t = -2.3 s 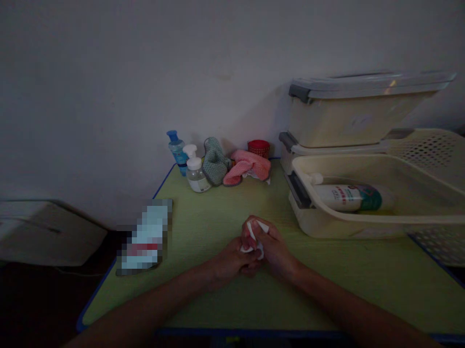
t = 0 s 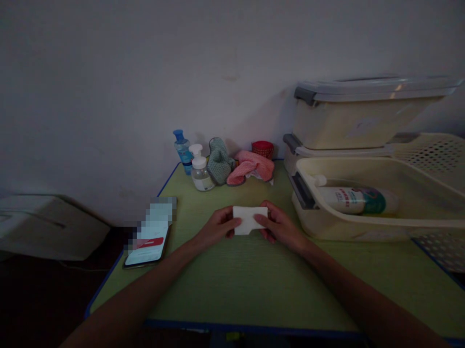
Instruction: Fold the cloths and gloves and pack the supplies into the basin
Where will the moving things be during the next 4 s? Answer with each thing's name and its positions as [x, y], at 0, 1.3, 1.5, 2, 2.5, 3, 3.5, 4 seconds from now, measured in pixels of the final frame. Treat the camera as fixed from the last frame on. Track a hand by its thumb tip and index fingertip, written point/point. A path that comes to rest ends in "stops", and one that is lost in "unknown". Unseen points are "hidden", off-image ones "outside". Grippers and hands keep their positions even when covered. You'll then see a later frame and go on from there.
small white cloth: [249, 218] [247, 214] [247, 213] [249, 222] [252, 219] [247, 223] [265, 256] [358, 237]
left hand: [244, 218]/[245, 217] [238, 219]/[243, 210] [238, 219]/[242, 208] [238, 224]/[242, 223] [241, 220]/[243, 215] [244, 222]/[234, 203] [256, 248]/[257, 216] [359, 241]/[354, 195]
right hand: [254, 214]/[260, 217] [258, 217]/[252, 209] [259, 216]/[252, 209] [263, 220]/[256, 227] [266, 219]/[253, 227] [252, 227]/[247, 218] [258, 248]/[266, 257] [354, 237]/[346, 239]

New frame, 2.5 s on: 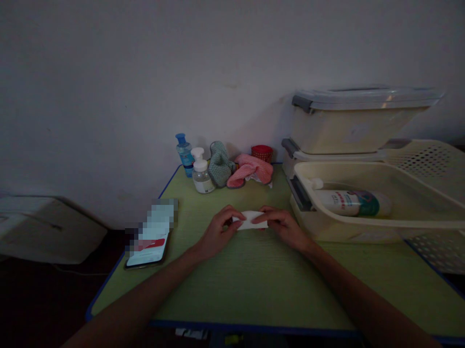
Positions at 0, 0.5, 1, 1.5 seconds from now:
small white cloth: [251, 220] [247, 225] [264, 257] [351, 236]
left hand: [241, 221]/[243, 216] [244, 224]/[234, 205] [256, 248]/[257, 217] [351, 239]/[347, 197]
right hand: [265, 221]/[253, 228] [252, 228]/[247, 220] [258, 249]/[265, 257] [347, 237]/[341, 239]

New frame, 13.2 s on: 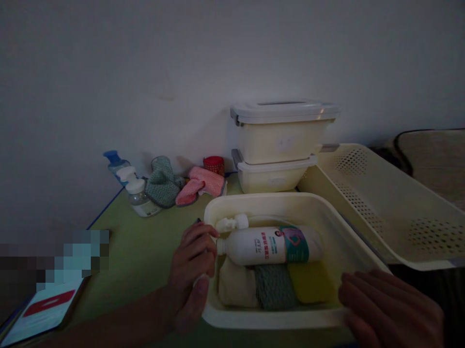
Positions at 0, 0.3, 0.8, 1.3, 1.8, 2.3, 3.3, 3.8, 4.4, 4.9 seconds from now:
open cream plastic basin: [283, 261] [287, 226] [287, 209] [289, 208] [297, 209] stops
pink cloth: [201, 184] [201, 184] [201, 184] [201, 184] [201, 184] [205, 183] [176, 158] [180, 149] [197, 168] [197, 168]
gray-green cloth: [163, 184] [163, 184] [163, 184] [163, 184] [163, 184] [175, 184] [174, 184] [188, 189] [141, 191] [141, 191]
clear bottle with white pump: [139, 198] [139, 198] [139, 198] [139, 198] [139, 198] [139, 198] [139, 198] [139, 198] [141, 194] [151, 193]
left hand: [210, 274]/[214, 284] [237, 235]/[235, 246] [246, 211]/[244, 223] [244, 214]/[251, 207] [198, 190]/[190, 169] [193, 199]/[197, 193] [165, 168]/[160, 169] [166, 164]/[164, 160] [148, 183]/[135, 171] [156, 185]/[151, 181]
right hand: [344, 290]/[340, 298] [341, 241]/[342, 258] [338, 213]/[341, 233] [335, 217]/[331, 223] [206, 276]/[203, 278] [205, 249]/[202, 254] [207, 251]/[202, 257] [207, 250]/[202, 256] [206, 249]/[202, 257] [204, 247]/[199, 254]

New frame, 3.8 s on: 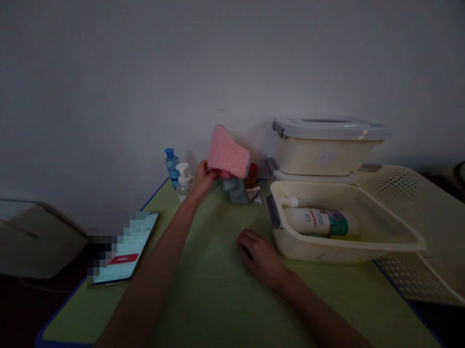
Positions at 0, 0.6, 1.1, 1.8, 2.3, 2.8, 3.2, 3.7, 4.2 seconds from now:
pink cloth: [227, 155] [239, 172] stops
gray-green cloth: [235, 189] [210, 184] stops
clear bottle with white pump: [185, 186] [188, 188] [195, 188] [235, 230] [236, 228] [237, 227] [238, 227] [236, 226] [236, 223]
left hand: [214, 165]/[212, 162] [194, 180]/[185, 168] [200, 182]/[195, 178] [242, 237]/[236, 213] [226, 221]/[235, 217] [224, 213]/[236, 217] [225, 216]/[237, 217] [226, 218]/[235, 217] [227, 213]/[231, 214]
right hand: [241, 247]/[237, 252] [241, 246]/[237, 252] [239, 244]/[235, 249] [229, 253]/[240, 212] [240, 239]/[242, 213] [231, 258]/[245, 209] [235, 252]/[246, 209] [237, 250]/[246, 211] [242, 246]/[243, 212]

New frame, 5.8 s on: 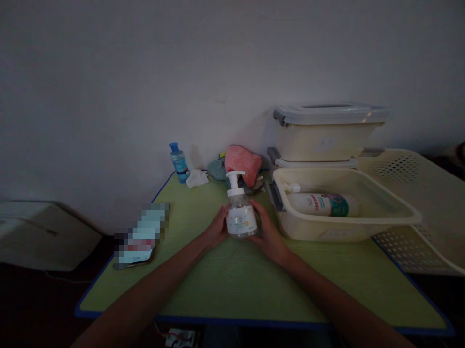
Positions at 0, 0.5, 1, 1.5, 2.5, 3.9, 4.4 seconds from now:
clear bottle with white pump: [240, 212] [239, 212] [241, 213] [239, 212] [357, 185] [339, 210] [340, 209]
left hand: [226, 198]/[240, 201] [230, 202]/[235, 205] [236, 202]/[235, 207] [235, 200]/[234, 200] [310, 160]/[293, 142] [313, 199]/[301, 209] [306, 190]/[303, 195]
right hand: [245, 234]/[249, 199] [241, 235]/[245, 199] [234, 239]/[243, 203] [230, 240]/[245, 202] [382, 211]/[359, 169] [341, 201]/[334, 210] [364, 166]/[353, 167]

